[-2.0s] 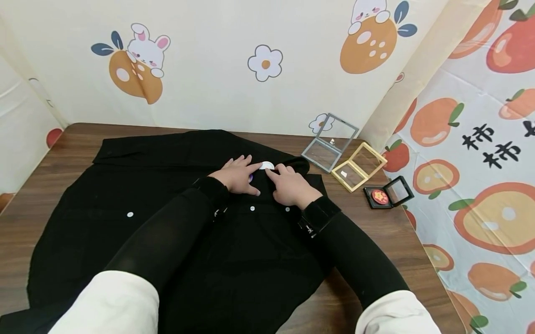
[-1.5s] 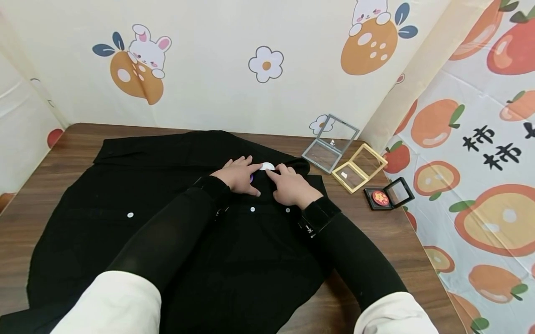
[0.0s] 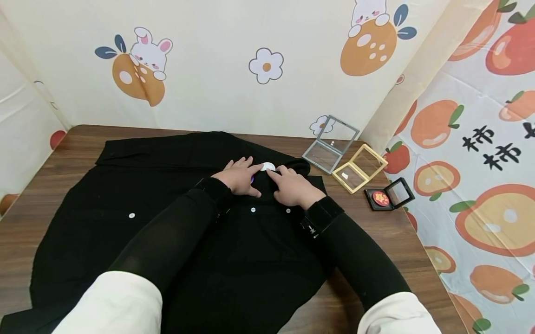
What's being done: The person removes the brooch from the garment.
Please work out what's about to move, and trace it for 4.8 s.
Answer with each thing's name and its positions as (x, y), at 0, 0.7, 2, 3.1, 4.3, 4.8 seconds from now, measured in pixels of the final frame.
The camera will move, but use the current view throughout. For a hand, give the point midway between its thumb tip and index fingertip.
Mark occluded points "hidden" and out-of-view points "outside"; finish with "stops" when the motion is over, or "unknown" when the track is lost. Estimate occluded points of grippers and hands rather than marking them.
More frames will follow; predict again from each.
round orange badge with white back: (267, 167) (266, 165) (265, 167) (258, 169) (259, 165) (252, 176)
right hand: (270, 180) (273, 163) (271, 166) (263, 169) (265, 165) (258, 176)

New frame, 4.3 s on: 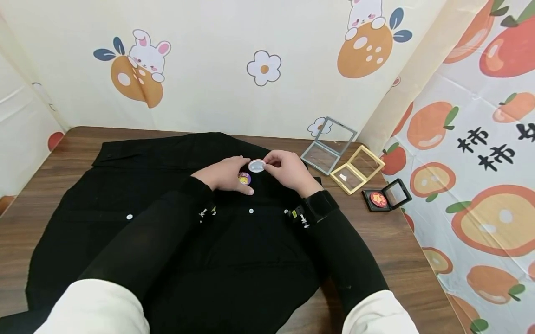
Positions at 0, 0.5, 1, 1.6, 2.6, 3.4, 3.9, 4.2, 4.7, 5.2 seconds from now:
round orange badge with white back: (257, 166) (250, 177) (246, 190) (242, 182) (248, 177) (249, 179) (248, 179) stops
left hand: (251, 175) (246, 177) (241, 190) (233, 183) (240, 183) (241, 185) (241, 184) (240, 184) (238, 181) (237, 180)
right hand: (263, 166) (256, 177) (252, 187) (250, 177) stops

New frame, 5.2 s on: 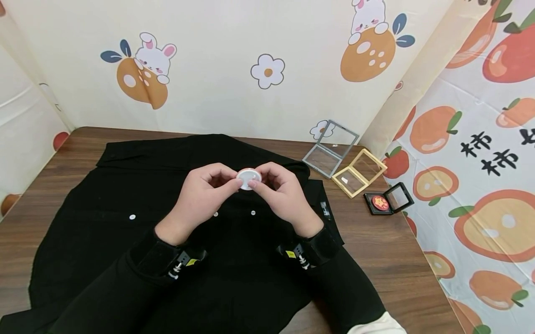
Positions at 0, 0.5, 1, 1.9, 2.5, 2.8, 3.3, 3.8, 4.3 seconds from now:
round orange badge with white back: (248, 178) (247, 180) (251, 184) (255, 192) (262, 192) (277, 188) (324, 170) (350, 168) (349, 171)
left hand: (240, 181) (240, 182) (243, 185) (248, 194) (242, 180) (236, 185) (228, 196) stops
right hand: (250, 180) (253, 179) (252, 177) (254, 191) (260, 189) (278, 190) (324, 172) (357, 176) (354, 179)

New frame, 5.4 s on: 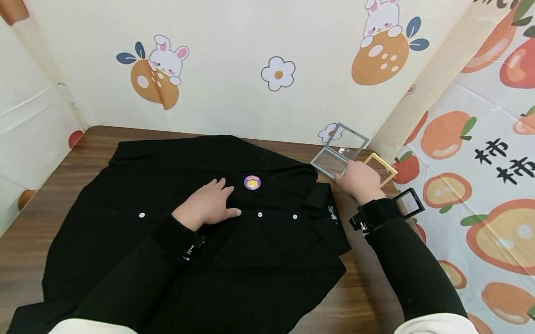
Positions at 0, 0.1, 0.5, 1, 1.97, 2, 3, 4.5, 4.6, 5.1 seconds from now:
round purple badge with white back: (252, 183) (252, 183) (252, 183) (252, 183) (251, 182) (251, 182) (250, 177) (254, 169) stops
left hand: (234, 200) (236, 199) (239, 186) (243, 181) unknown
right hand: (343, 177) (329, 173) (282, 172) (262, 176) (256, 185) (255, 185) (254, 181) (258, 167) (257, 168) (254, 174)

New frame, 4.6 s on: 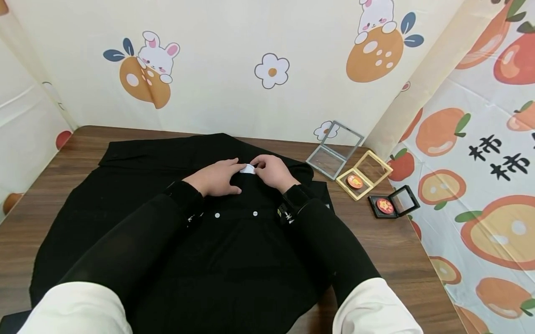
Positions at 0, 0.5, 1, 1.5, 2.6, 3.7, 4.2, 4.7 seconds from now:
right hand: (252, 167) (248, 173) (250, 176) (248, 183) stops

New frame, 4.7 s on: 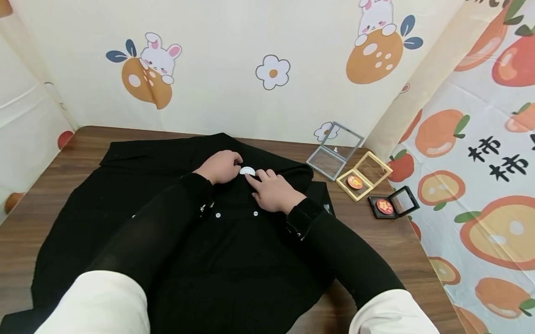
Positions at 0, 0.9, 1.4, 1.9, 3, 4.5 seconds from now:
round purple badge with white back: (247, 171) (248, 171) (243, 170) (237, 169) (235, 158) (249, 172)
left hand: (239, 164) (241, 168) (237, 168) (231, 167) (227, 157) (239, 176)
right hand: (246, 185) (246, 186) (246, 185) (246, 185) (253, 175) (257, 171)

